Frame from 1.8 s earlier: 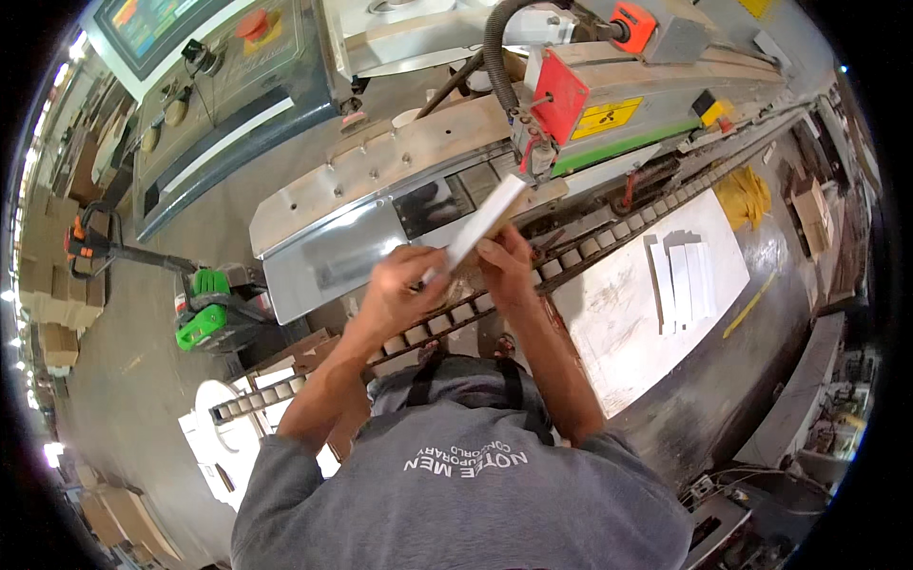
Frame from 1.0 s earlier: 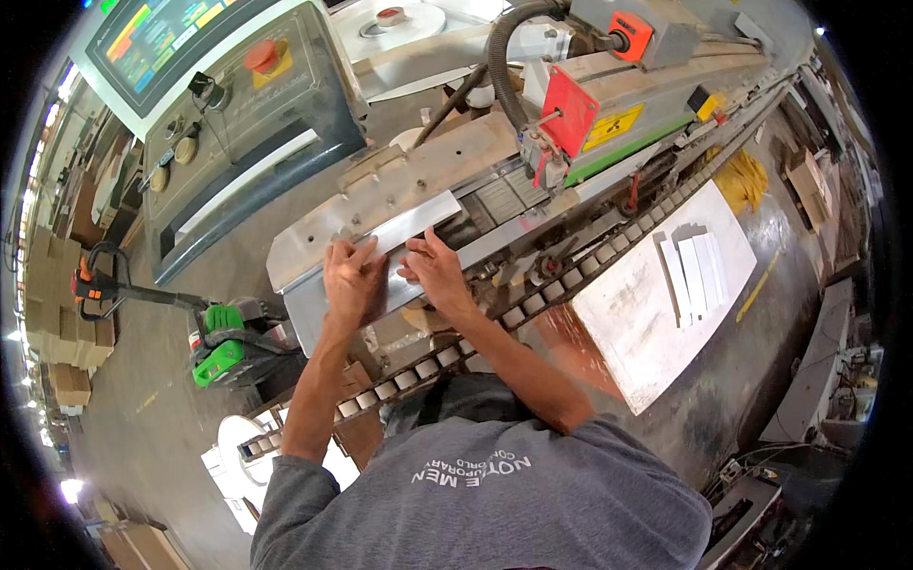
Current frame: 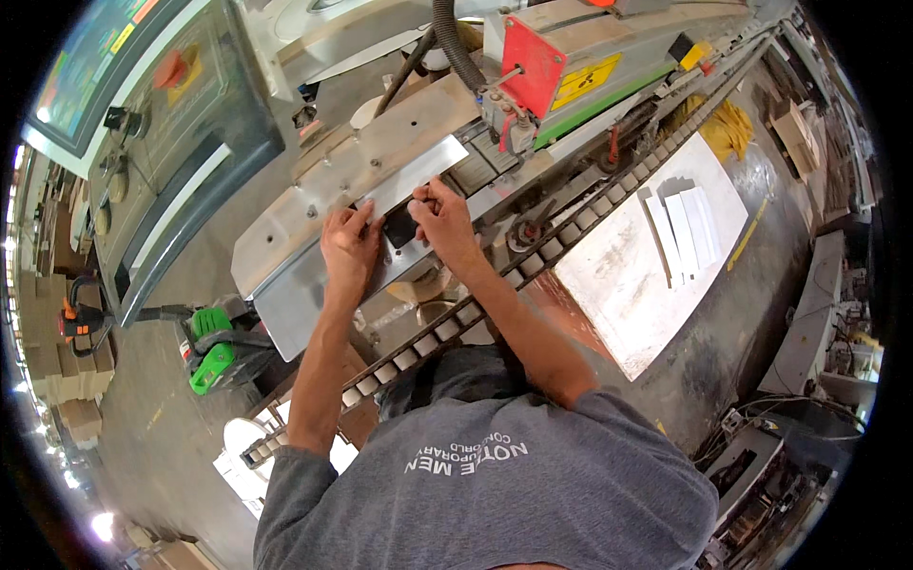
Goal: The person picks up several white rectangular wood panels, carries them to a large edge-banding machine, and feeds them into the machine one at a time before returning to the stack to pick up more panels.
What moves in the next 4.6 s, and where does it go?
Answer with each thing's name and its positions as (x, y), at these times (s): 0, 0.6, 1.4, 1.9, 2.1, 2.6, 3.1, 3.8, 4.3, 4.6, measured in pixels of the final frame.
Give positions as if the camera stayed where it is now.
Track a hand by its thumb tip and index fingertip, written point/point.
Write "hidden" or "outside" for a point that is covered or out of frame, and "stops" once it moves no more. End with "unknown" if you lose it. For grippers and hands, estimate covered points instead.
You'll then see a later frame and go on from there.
white rectangular wood panel: (411, 178) (458, 144) hidden hidden hidden hidden hidden hidden hidden hidden
white rectangular wood panel: (663, 238) (663, 238) (637, 253) (412, 227) (377, 218) (369, 209) (367, 210) (423, 170) (454, 151) (460, 138)
left hand: (376, 223)/(370, 204) (459, 160)/(448, 146) (477, 266)/(465, 238) (399, 271)/(388, 240) (365, 255)/(354, 230) (342, 252)/(331, 234) (341, 252)/(330, 234) (392, 214)/(382, 196) (438, 175)/(427, 161) (449, 155)/(437, 140)
right hand: (413, 203)/(417, 197) (506, 234)/(504, 212) (629, 258)/(635, 245) (432, 245)/(427, 225) (390, 246)/(394, 220) (371, 241)/(380, 233) (370, 239)/(378, 234) (425, 190)/(440, 196) (477, 242)/(484, 206) (604, 250)/(614, 229)

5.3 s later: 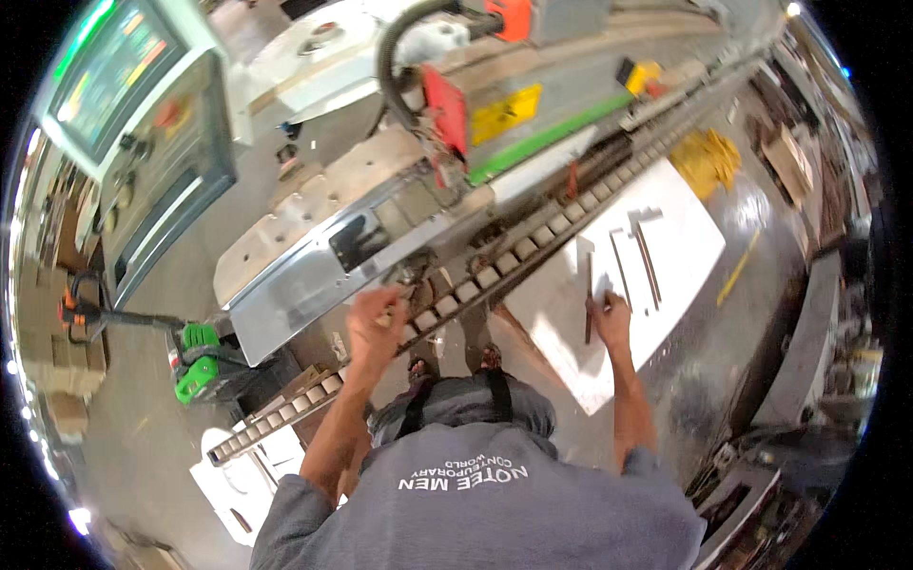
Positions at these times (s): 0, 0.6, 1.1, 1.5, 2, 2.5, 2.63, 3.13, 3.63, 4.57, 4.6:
white rectangular wood panel: (592, 296) (358, 251) (330, 233) (332, 232) (360, 209) (406, 182) (418, 173) hidden hidden hidden hidden
white rectangular wood panel: (628, 271) (628, 271) (628, 271) (628, 271) (628, 271) (628, 271) (628, 271) (625, 266) (511, 294) (337, 231) (339, 230)
left hand: (404, 307)/(398, 291) (355, 297)/(343, 270) (319, 266)/(311, 252) (318, 265)/(311, 252) (342, 247)/(336, 234) (406, 202)/(402, 192) (413, 190)/(409, 180) (396, 249)/(395, 238) (467, 322)/(462, 280) (321, 270)/(310, 254) (322, 270)/(311, 254)
right hand: (590, 305)/(599, 297) (390, 270)/(396, 250) (343, 253)/(348, 243) (342, 251)/(350, 241) (370, 232)/(373, 234) (423, 246)/(421, 217) (469, 267)/(471, 237) (608, 286)/(624, 268) (532, 293)/(535, 287) (338, 257)/(348, 252) (339, 256)/(349, 251)

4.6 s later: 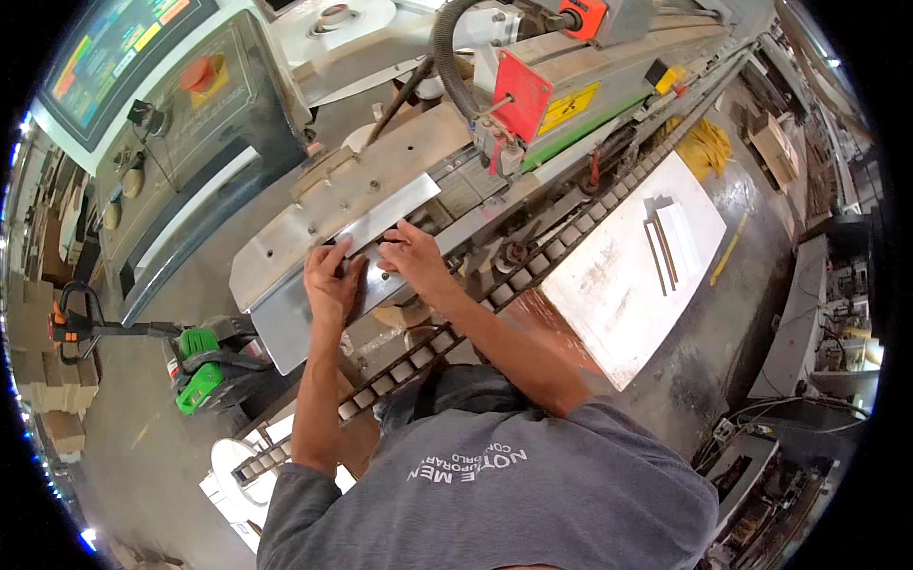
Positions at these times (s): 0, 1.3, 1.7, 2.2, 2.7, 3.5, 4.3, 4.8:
white rectangular wood panel: (387, 215) (431, 183) (452, 167) hidden hidden hidden hidden hidden
white rectangular wood panel: (675, 241) (675, 241) (675, 241) (664, 231) (591, 254) (385, 214) (384, 215) (422, 187)
left hand: (359, 259)/(348, 242) (404, 220)/(398, 207) (448, 185)/(443, 173) (419, 235)/(417, 220) (524, 293)/(515, 250) (357, 258)/(350, 240) (354, 254)/(346, 239) (389, 228)/(384, 212)
right hand: (382, 244)/(388, 238) (431, 205)/(439, 212) (487, 242)/(484, 218) (657, 254)/(673, 239) (590, 265)/(598, 247) (383, 245)/(385, 238) (378, 247)/(386, 228) (413, 217)/(421, 212)

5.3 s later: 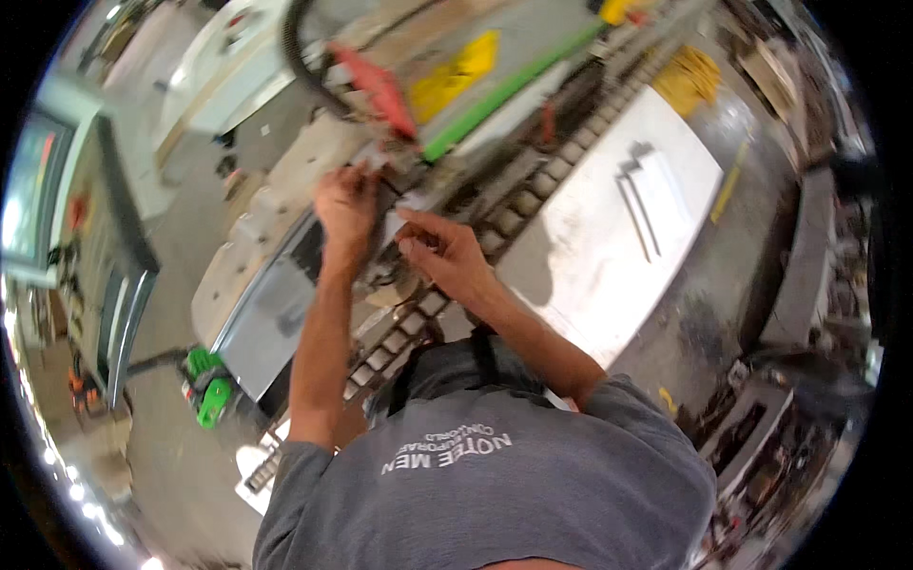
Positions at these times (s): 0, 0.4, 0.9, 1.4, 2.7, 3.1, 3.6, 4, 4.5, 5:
white rectangular wood panel: (660, 191) (651, 199) (626, 221) (343, 265) (301, 237) (330, 200) (377, 159) hidden hidden hidden
white rectangular wood panel: hidden hidden hidden (662, 192) (662, 192) (662, 192) (662, 192) (647, 205) (598, 243) (342, 278)
left hand: (371, 177)/(364, 163) (353, 222)/(348, 209) (380, 268)/(367, 248) (352, 309)/(325, 275) (293, 274)/(281, 261) (320, 242)/(309, 231) (370, 177)/(361, 161) (362, 226)/(359, 213) (425, 296)/(412, 270) (330, 293)/(325, 277)
right hand: (414, 235)/(411, 203) (620, 214)/(642, 193) (613, 227)/(619, 215) (369, 275)/(363, 258) (316, 254)/(325, 240) (344, 220)/(344, 217) (451, 248)/(444, 221) (623, 234)/(643, 216) (590, 252)/(591, 246) (368, 287)/(372, 256)

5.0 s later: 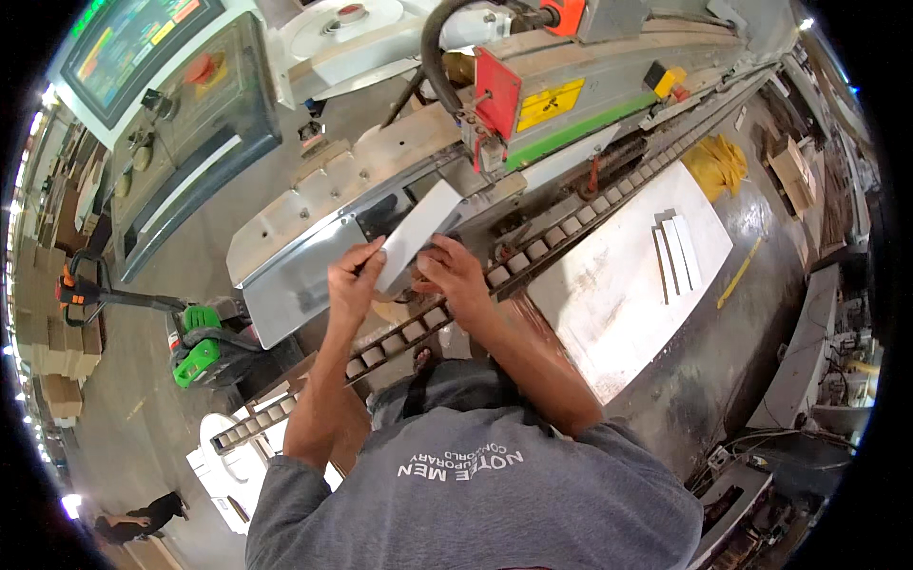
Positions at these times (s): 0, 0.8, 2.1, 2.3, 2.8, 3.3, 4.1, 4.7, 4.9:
white rectangular wood panel: (417, 235) (369, 205) (452, 160) hidden hidden hidden hidden hidden hidden
white rectangular wood panel: (668, 262) (668, 262) (668, 262) (668, 262) (660, 256) (507, 246) (367, 207) (368, 205) (374, 203)
left hand: (386, 258)/(386, 243) (346, 243)/(337, 225) (438, 180)/(433, 168) (439, 184)/(435, 171) (414, 244)/(412, 234) (487, 299)/(477, 253) (346, 249)/(335, 229) stops
right hand: (427, 259)/(431, 240) (370, 230)/(380, 227) (488, 236)/(488, 209) (607, 244)/(617, 229) (651, 275)/(667, 263) (507, 266)/(502, 248) (372, 234)/(393, 212) (367, 233)/(381, 217) (372, 230)/(381, 225)

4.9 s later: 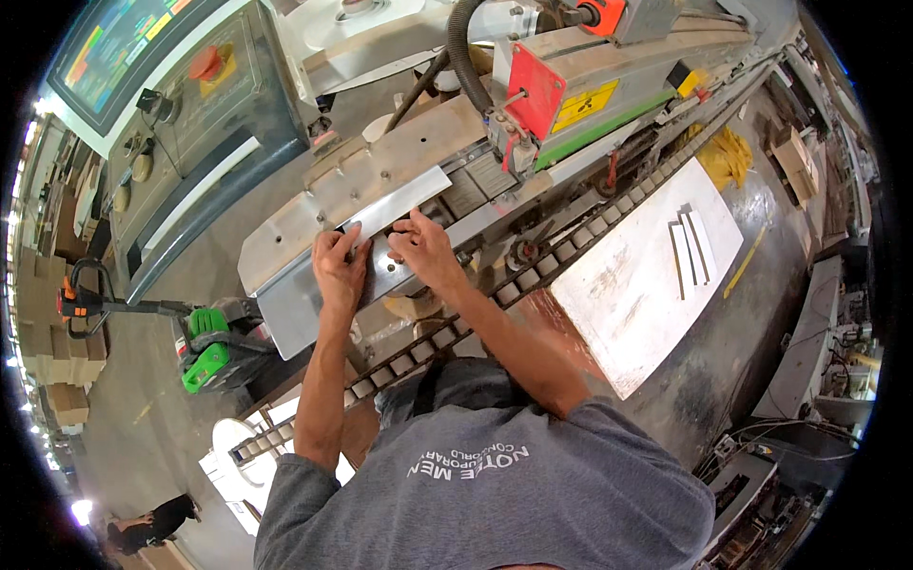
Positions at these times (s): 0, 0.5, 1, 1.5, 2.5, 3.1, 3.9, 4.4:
white rectangular wood panel: (397, 204) (444, 171) (496, 153) hidden hidden hidden hidden hidden
white rectangular wood panel: (700, 245) (700, 245) (700, 245) (696, 249) (411, 212) (405, 198) (413, 192) (465, 164)
left hand: (366, 245)/(358, 227) (410, 212)/(405, 196) (461, 173)/(461, 153) (437, 239)/(434, 229) (389, 250)/(376, 222) (373, 238)/(367, 223) (379, 233)/(373, 217) (433, 198)/(430, 183)
right hand: (395, 232)/(402, 225) (439, 200)/(443, 197) (590, 234)/(595, 211) (696, 260)/(708, 252) (416, 239)/(423, 218) (402, 227)/(409, 223) (410, 220)/(414, 217) (462, 190)/(466, 190)

